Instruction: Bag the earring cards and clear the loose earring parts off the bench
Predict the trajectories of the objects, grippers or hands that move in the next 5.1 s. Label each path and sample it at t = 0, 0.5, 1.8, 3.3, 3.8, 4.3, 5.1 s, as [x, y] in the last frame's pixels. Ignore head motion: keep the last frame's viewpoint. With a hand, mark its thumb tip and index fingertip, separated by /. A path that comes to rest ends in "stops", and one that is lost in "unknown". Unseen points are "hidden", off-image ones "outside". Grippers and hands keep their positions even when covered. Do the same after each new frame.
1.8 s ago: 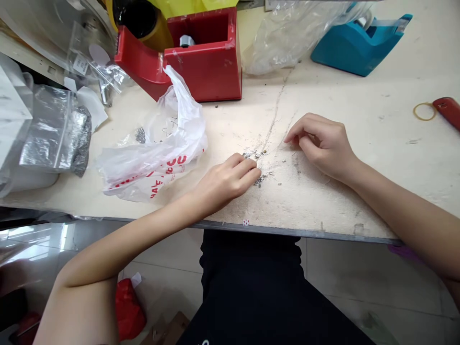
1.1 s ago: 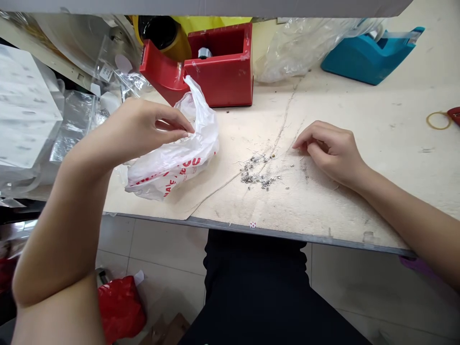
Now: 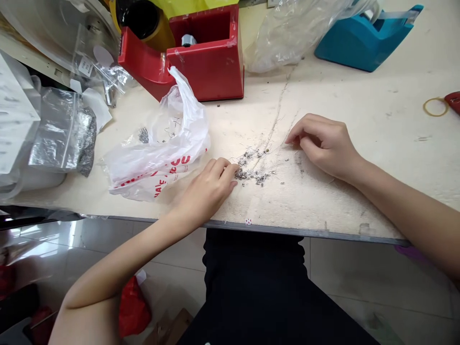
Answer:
small metal earring parts: [250, 170] [257, 170] [249, 169] [247, 167] [247, 167] [247, 167] [243, 176]
left hand: [236, 179]/[239, 171] [249, 173]/[251, 176] [243, 189]/[259, 179] [180, 126]/[171, 122] [183, 136]/[183, 132] [234, 140]/[253, 138] [239, 173]/[250, 165]

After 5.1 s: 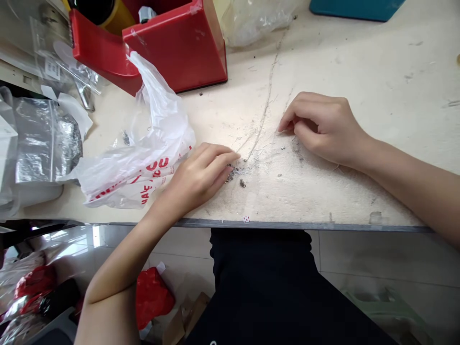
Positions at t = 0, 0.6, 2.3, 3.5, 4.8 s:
small metal earring parts: [234, 172] [234, 173] [223, 178] [223, 174] [213, 179]
left hand: [230, 169]/[241, 160] [217, 182]/[233, 175] [140, 154]/[145, 144] [221, 185]/[232, 183] [131, 148]/[169, 121]

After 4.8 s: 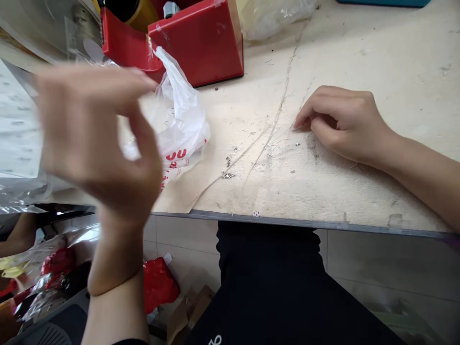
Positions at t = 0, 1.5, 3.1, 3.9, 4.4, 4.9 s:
small metal earring parts: [229, 170] [231, 175] [223, 175] [224, 182] stops
left hand: [155, 137]/[192, 111] [230, 176]/[235, 174] [193, 182]/[207, 167] [217, 179]/[226, 183] unknown

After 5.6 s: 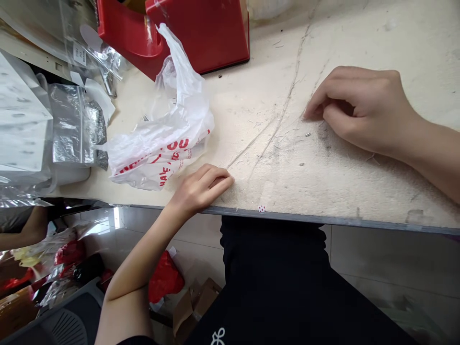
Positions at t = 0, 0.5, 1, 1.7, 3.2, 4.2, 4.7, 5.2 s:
small metal earring parts: [230, 180] [215, 172] [215, 172] [215, 172] [215, 172] [218, 173] [213, 175] hidden

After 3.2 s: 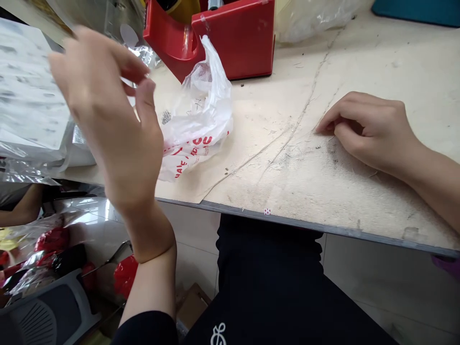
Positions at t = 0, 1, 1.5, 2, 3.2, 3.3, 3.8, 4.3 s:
left hand: [162, 94]/[154, 88] [221, 171]/[228, 174] [218, 171]/[222, 175] unknown
right hand: [341, 122]/[323, 135] [342, 122]/[322, 134] [342, 122]/[321, 134] [341, 122]/[321, 134] [340, 124]/[321, 136] [339, 125]/[320, 136] [341, 123]/[322, 133] outside

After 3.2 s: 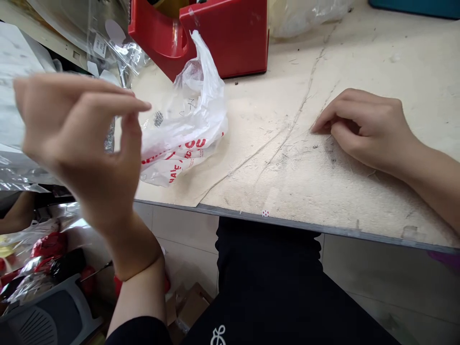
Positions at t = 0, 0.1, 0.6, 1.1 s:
right hand: [337, 123]/[319, 136] [336, 124]/[318, 136] [338, 122]/[319, 133] outside

